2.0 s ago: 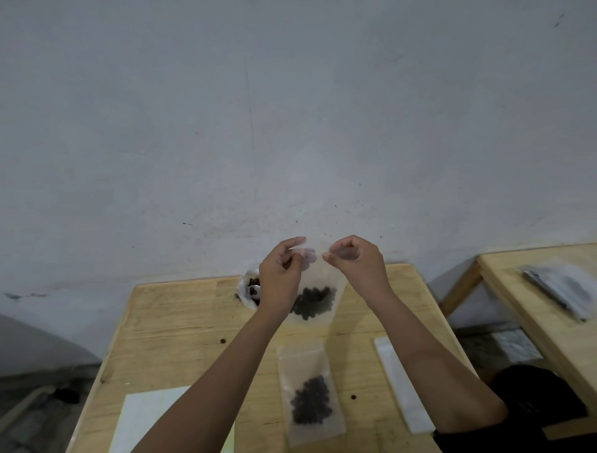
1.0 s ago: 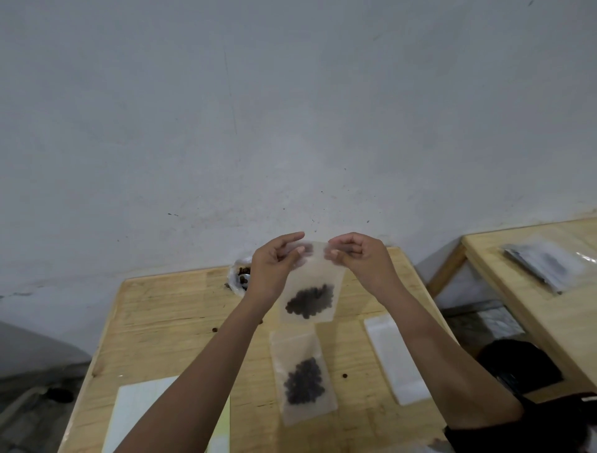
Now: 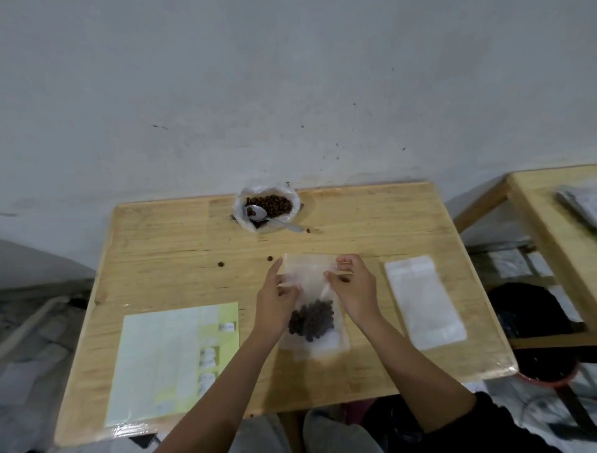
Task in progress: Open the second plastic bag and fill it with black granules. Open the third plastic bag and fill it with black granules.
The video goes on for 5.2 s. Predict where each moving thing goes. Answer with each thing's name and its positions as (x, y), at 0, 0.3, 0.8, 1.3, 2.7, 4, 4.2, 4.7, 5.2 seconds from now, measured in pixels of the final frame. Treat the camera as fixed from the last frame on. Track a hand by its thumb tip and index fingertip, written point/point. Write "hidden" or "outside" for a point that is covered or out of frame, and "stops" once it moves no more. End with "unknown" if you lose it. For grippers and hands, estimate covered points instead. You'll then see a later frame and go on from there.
translucent plastic zip bag: (424, 301) (424, 301) (424, 301) (429, 297) (254, 195) (271, 208) (264, 214) (239, 190) (235, 194)
left hand: (296, 286)/(280, 256) (296, 292)/(277, 266) (378, 274)/(361, 246) (415, 311)/(390, 260) (250, 175)/(248, 147) (238, 188)/(246, 174) (233, 187)/(240, 177) (279, 232)/(239, 142) (274, 214)/(238, 158)
right hand: (325, 270)/(335, 259) (319, 277)/(324, 259) (399, 266)/(403, 251) (434, 294)/(444, 275) (263, 171)/(260, 165) (267, 186)/(262, 181) (271, 191)/(264, 187) (260, 174)/(249, 172) (251, 193)/(242, 192)

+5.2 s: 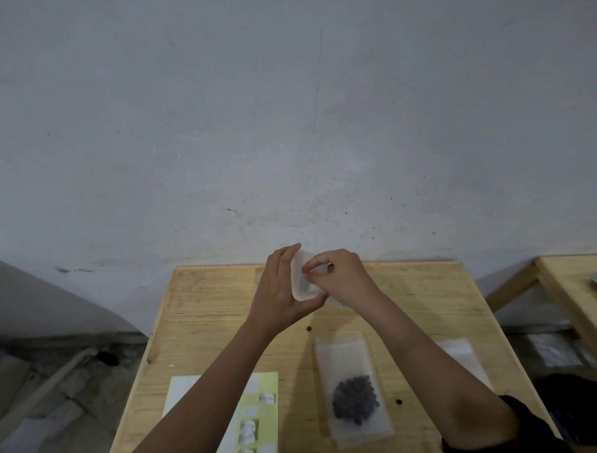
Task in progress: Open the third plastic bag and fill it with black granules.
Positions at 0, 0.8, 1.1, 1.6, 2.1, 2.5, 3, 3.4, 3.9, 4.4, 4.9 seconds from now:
translucent plastic zip bag: (306, 277) (272, 282) (261, 283) (266, 274) (263, 275) (269, 280) (271, 284) (249, 292) (270, 292) (271, 295) (243, 305)
metal spoon: (315, 290) (315, 290) (312, 289) (331, 274) (317, 280) (327, 271) (335, 275) (311, 289) (327, 287) (338, 281) (307, 291)
left hand: (329, 292)/(301, 243) (291, 299)/(269, 253) (279, 296)/(259, 255) (283, 286)/(265, 251) (279, 287)/(259, 249) (293, 295)/(273, 250) (291, 300)/(272, 254) (271, 309)/(252, 263) (291, 308)/(274, 261) (289, 310)/(269, 266) (263, 319)/(244, 275)
right hand: (309, 272)/(301, 270) (333, 277)/(336, 273) (319, 299)/(326, 297) (342, 274)/(340, 272) (332, 282)/(328, 285) (356, 270)/(350, 272) (356, 277)/(350, 275) (328, 294)/(321, 297) (353, 285)/(346, 285) (360, 283)/(353, 282) (326, 294)/(321, 303)

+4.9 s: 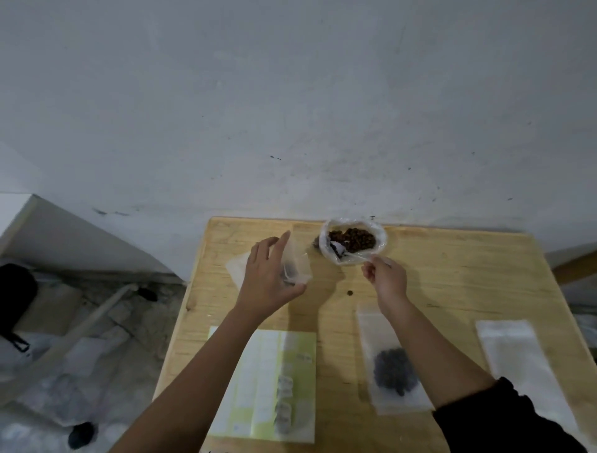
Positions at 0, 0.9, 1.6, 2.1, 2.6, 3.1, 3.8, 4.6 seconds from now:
translucent plastic zip bag: (285, 265) (332, 264) (298, 267) (316, 262) (394, 259) (457, 271) (494, 261) (490, 277)
metal spoon: (355, 256) (394, 258) (371, 257) (360, 260) stops
left hand: (307, 282)/(286, 232) (356, 280)/(335, 228) (320, 287)/(295, 233) (337, 280)/(312, 225) (415, 286)/(382, 225) (418, 221)/(419, 198) (458, 204)/(459, 179) (455, 222)/(465, 201)
right hand: (372, 260)/(368, 269) (427, 260)/(417, 258) (385, 261)/(379, 258) (410, 267)/(404, 264) (399, 274)/(391, 274) (485, 219)/(479, 217) (501, 212)/(514, 196) (482, 221)/(494, 215)

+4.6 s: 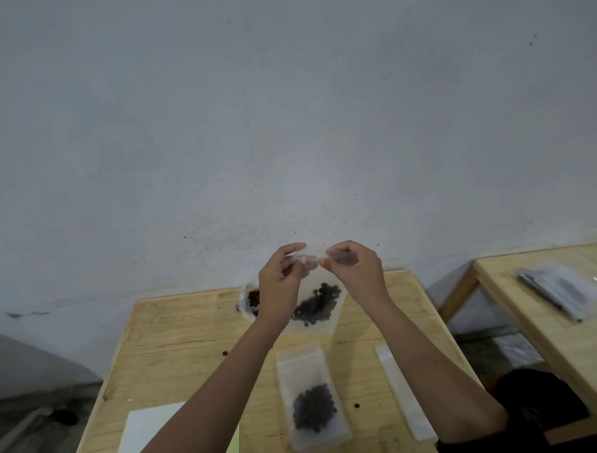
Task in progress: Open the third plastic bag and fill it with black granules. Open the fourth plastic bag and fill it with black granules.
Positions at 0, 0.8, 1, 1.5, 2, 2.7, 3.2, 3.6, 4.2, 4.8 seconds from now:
translucent plastic zip bag: (316, 291) (327, 303) (330, 299) (325, 294) (324, 303) (312, 394) stops
translucent plastic zip bag: (403, 393) (403, 393) (403, 393) (403, 393) (403, 393) (403, 393) (403, 393) (403, 393) (420, 377) (425, 375)
left hand: (303, 261)/(305, 246) (319, 269)/(321, 258) (325, 270)/(326, 258) (314, 268)/(317, 257) (310, 289)/(298, 259) (289, 375)/(275, 353) (292, 380)/(273, 359) (317, 356)/(304, 336) (410, 388)/(382, 340) (409, 387)/(391, 336)
right hand: (319, 258)/(327, 253) (327, 268)/(338, 265) (332, 266)/(341, 263) (343, 272)/(345, 263) (346, 267)/(351, 257) (322, 364)/(326, 345) (319, 373)/(322, 353) (350, 365)/(351, 346) (430, 386)/(435, 369) (441, 375)/(434, 359)

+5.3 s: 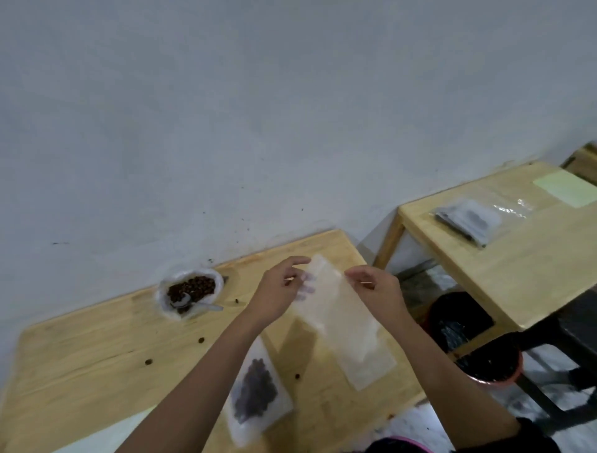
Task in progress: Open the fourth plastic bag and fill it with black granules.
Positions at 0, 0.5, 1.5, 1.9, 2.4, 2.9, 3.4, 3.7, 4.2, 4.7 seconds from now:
translucent plastic zip bag: (336, 306) (215, 304) (204, 317) (226, 310) (213, 323) (188, 329) (173, 312) (178, 319) (163, 332) (116, 325)
left hand: (304, 272)/(312, 261) (229, 271)/(228, 254) (218, 290)/(217, 267) (218, 290)/(226, 281) (205, 292)/(212, 284) (254, 346)/(212, 261) (237, 308)/(193, 259) (234, 312)/(199, 269) (223, 325)/(198, 282) (178, 332)/(151, 291)
right hand: (353, 281)/(346, 276) (231, 261)/(229, 253) (222, 282)/(219, 274) (235, 285)/(226, 280) (245, 289)/(231, 291) (230, 286)/(224, 280) (216, 278)/(212, 279) (199, 313)/(203, 291) (192, 333)/(201, 296) (214, 279)/(212, 279)

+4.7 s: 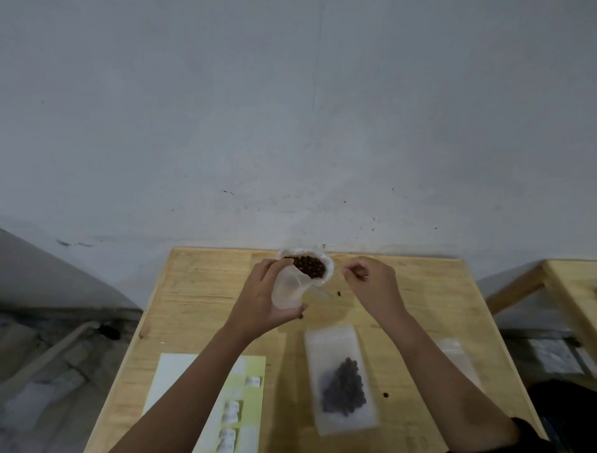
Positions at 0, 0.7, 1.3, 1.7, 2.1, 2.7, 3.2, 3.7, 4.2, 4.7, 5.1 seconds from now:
translucent plastic zip bag: (290, 288) (265, 271) (262, 262) (253, 266) (261, 263) (272, 266) (250, 272) (253, 275) (276, 279) (253, 281) (234, 284)
metal spoon: (319, 290) (300, 248) (307, 249) (293, 252) (313, 242) (319, 240) (295, 263) (300, 263) (312, 263) (307, 267) (283, 272)
left hand: (307, 306)/(292, 261) (280, 285)/(271, 251) (275, 275)/(266, 243) (266, 279)/(258, 246) (277, 281)/(261, 238) (288, 286)/(272, 242) (267, 291)/(252, 247) (271, 293)/(255, 249) (297, 298)/(282, 255) (269, 300)/(254, 255) (252, 302)/(234, 257)
right hand: (346, 270)/(343, 269) (323, 270)/(320, 266) (334, 279)/(329, 272) (320, 281)/(315, 274) (349, 273)/(341, 265) (350, 267)/(341, 259) (324, 287)/(317, 283) (337, 288)/(331, 282) (358, 280)/(348, 275) (342, 283)/(337, 275) (314, 291)/(312, 285)

